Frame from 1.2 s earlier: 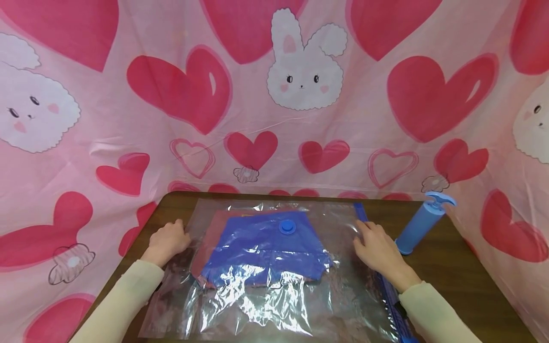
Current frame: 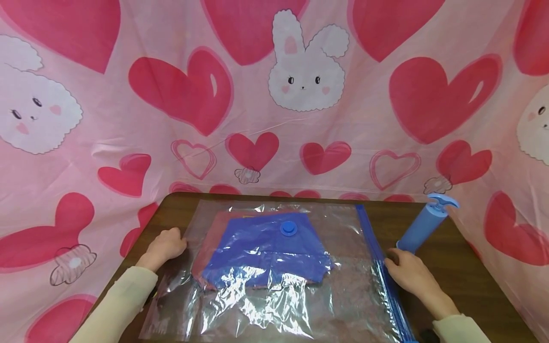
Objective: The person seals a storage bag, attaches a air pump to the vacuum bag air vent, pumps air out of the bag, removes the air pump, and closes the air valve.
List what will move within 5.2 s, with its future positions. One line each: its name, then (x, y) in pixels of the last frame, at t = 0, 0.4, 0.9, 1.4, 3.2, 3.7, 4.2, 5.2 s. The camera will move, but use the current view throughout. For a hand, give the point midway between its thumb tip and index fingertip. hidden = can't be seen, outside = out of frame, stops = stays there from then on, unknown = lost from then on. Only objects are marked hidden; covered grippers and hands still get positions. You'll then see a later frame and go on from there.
clear vacuum storage bag with clothes: (271, 260) (271, 260) (270, 259) (270, 259) (264, 257) (258, 258) (257, 257) (246, 257)
small blue zip slider clip: outside outside outside outside (400, 338) (390, 335) (391, 335) (376, 335)
left hand: (178, 243) (177, 244) (176, 244) (175, 243) (171, 244) (164, 245) (163, 247) (153, 247)
right hand: (390, 257) (387, 265) (387, 264) (386, 264) (382, 271) (376, 273) (376, 274) (363, 273)

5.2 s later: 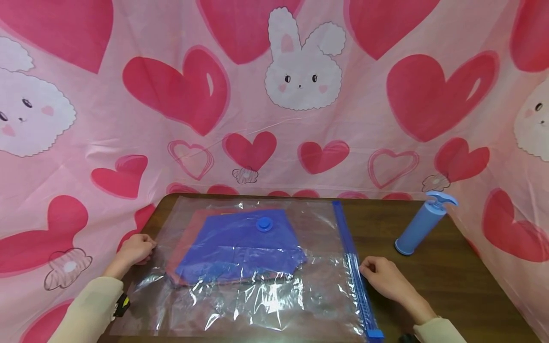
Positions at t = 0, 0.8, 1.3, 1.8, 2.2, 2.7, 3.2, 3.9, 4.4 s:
small blue zip slider clip: (375, 334) (365, 333) (365, 333) (365, 333) (365, 332) (366, 327) (364, 311) (358, 284) (352, 270)
left hand: (150, 248) (144, 247) (166, 236) (246, 245) (295, 282) (326, 318) (346, 326) (352, 289) (342, 276)
right hand: (362, 272) (355, 273) (358, 286) (360, 294) (358, 291) (358, 287) (356, 279) (356, 270) (359, 256)

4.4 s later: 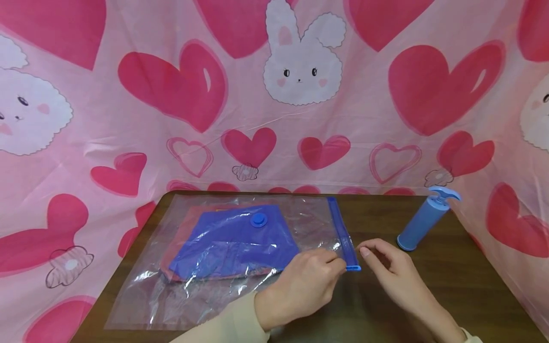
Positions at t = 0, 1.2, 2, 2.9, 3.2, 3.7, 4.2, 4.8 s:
left hand: (343, 274) (343, 268) (344, 268) (345, 266) (347, 263) (349, 264) stops
right hand: (360, 253) (347, 267) (347, 269) (345, 266) (347, 264) stops

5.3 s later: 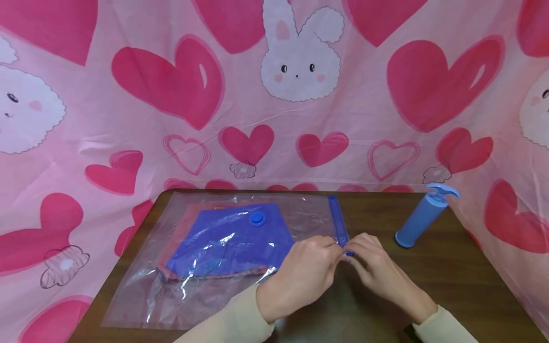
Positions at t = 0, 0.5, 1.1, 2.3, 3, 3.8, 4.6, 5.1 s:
small blue zip slider clip: (349, 253) (349, 250) (346, 245) (345, 241) (344, 238) (343, 236) (343, 231) (343, 229)
left hand: (343, 259) (343, 259) (344, 256) (344, 252) (343, 251) (340, 249) stops
right hand: (344, 259) (344, 254) (343, 248) (342, 245) (341, 242) (340, 241) (340, 235) (342, 233)

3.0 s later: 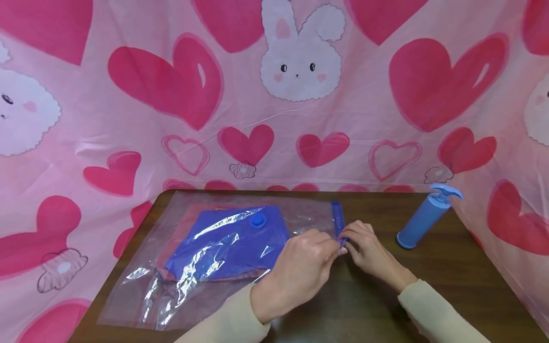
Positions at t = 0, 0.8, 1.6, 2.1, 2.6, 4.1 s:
small blue zip slider clip: (345, 239) (344, 238) (344, 232) (344, 230) (343, 226) (342, 217)
left hand: (344, 254) (342, 252) (339, 247) (340, 249) (340, 249) (333, 244)
right hand: (342, 243) (342, 242) (342, 236) (343, 234) (342, 230) (342, 223)

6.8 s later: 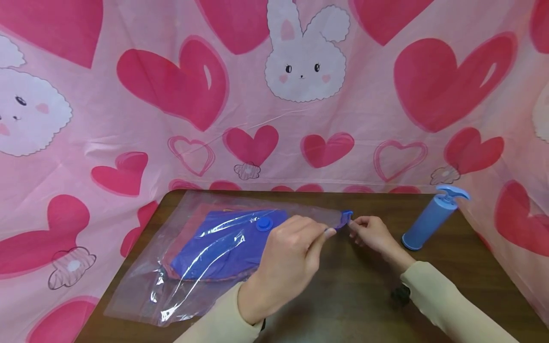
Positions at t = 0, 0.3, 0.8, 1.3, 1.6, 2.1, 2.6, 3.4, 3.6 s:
small blue zip slider clip: (347, 212) (344, 206) (341, 202) stops
left hand: (336, 236) (345, 240) (360, 256) (369, 273) (373, 284) (362, 301) (337, 299) (177, 229) (166, 230)
right hand: (351, 227) (349, 226) (350, 232) (351, 238) (353, 240) (355, 240) (357, 241) stops

